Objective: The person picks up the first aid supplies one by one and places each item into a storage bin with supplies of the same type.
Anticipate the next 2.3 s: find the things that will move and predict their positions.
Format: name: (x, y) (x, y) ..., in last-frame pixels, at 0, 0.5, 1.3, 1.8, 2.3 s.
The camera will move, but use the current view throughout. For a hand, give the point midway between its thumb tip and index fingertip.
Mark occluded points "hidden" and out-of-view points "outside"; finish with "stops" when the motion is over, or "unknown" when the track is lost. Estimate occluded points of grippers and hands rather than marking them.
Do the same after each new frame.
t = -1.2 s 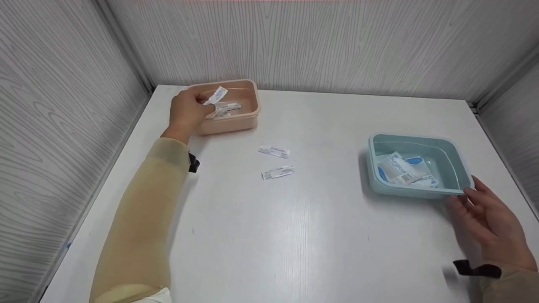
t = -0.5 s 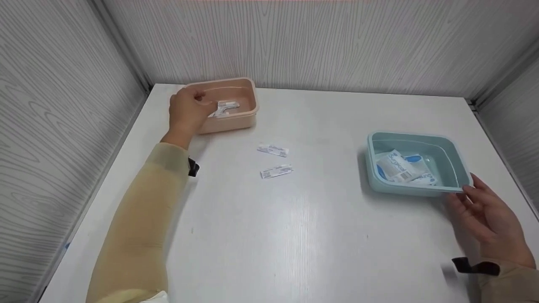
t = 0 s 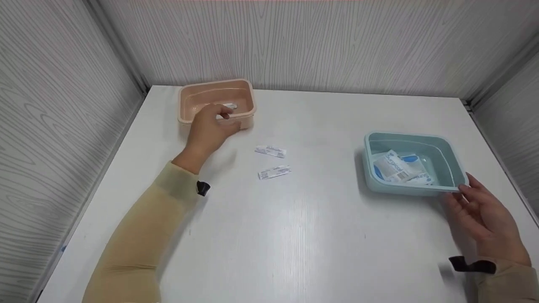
left hand: (233, 114) (257, 146) (264, 169) (262, 171) (257, 161)

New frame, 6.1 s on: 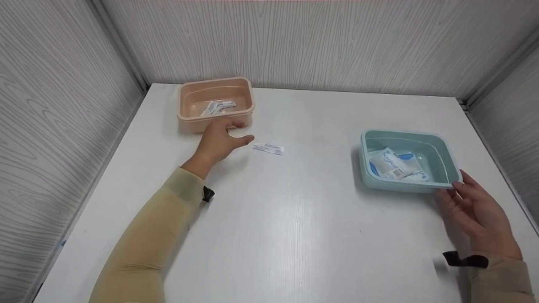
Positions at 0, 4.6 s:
small white wrapped bandage: (269, 149) (205, 93)
left hand: (245, 127) (194, 95)

